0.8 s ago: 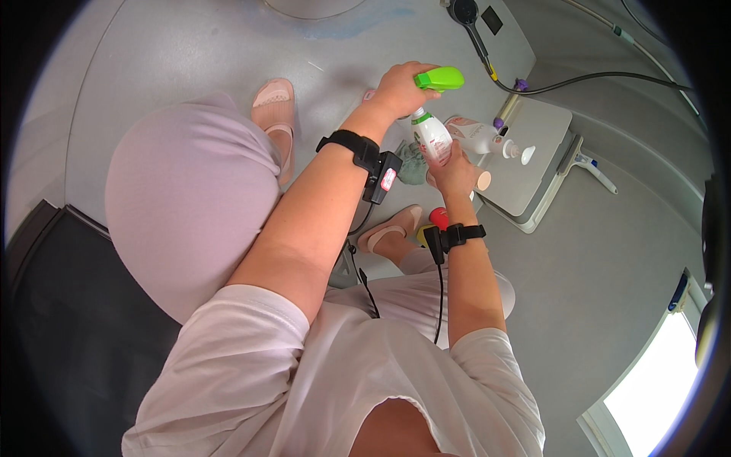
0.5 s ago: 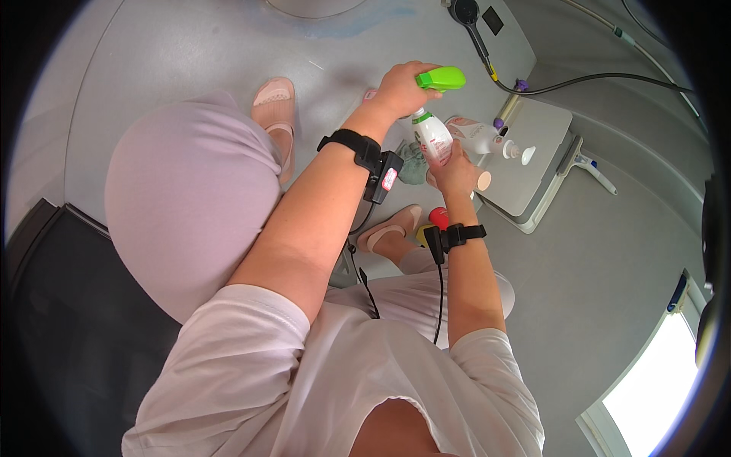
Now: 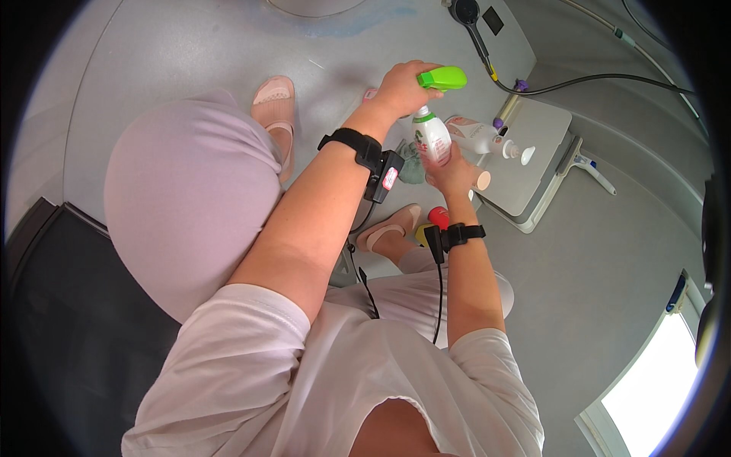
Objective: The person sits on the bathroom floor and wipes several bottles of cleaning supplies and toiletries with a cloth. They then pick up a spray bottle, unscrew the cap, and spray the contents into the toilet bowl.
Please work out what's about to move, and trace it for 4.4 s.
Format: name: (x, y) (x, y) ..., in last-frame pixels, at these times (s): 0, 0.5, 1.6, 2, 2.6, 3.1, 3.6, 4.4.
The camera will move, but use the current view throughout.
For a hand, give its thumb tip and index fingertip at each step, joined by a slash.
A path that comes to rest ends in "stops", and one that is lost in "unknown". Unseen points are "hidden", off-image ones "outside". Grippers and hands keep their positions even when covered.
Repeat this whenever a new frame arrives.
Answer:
green spray trigger head: (443, 79) (438, 77) (410, 67) (393, 63) (402, 65) (406, 65) (414, 69) (429, 73)
white bottle with green collar and pink label: (432, 136) (438, 148) (440, 133) (430, 120) (445, 121) stops
left hand: (441, 95)/(442, 72) (439, 94)/(438, 73) (416, 86)/(413, 73) (405, 79)/(399, 71) (412, 82)/(407, 74) (415, 82)/(410, 73) (423, 87)/(418, 75) (432, 91)/(430, 76)
right hand: (426, 164)/(446, 148) (418, 166)/(437, 147) (405, 138)/(426, 133) (396, 126)/(417, 122) (392, 117)/(397, 112) (397, 120)/(397, 118) (408, 108)/(411, 107) (421, 122)/(418, 122)

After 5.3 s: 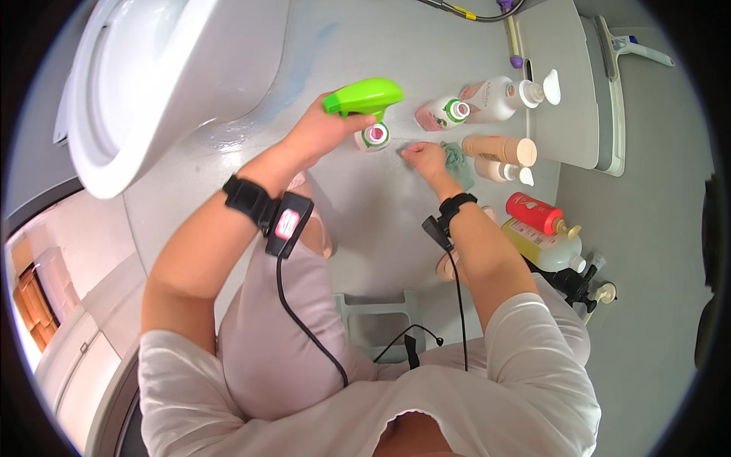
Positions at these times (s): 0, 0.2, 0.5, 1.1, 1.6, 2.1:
white bottle with green collar and pink label: (441, 113) (441, 113) (441, 109) (417, 145) (413, 143) (412, 140)
right hand: (403, 152)/(409, 153) (421, 142)/(448, 139) (426, 121)/(452, 108) (428, 169)/(447, 128) (444, 168)/(449, 124) (454, 163)/(452, 117)

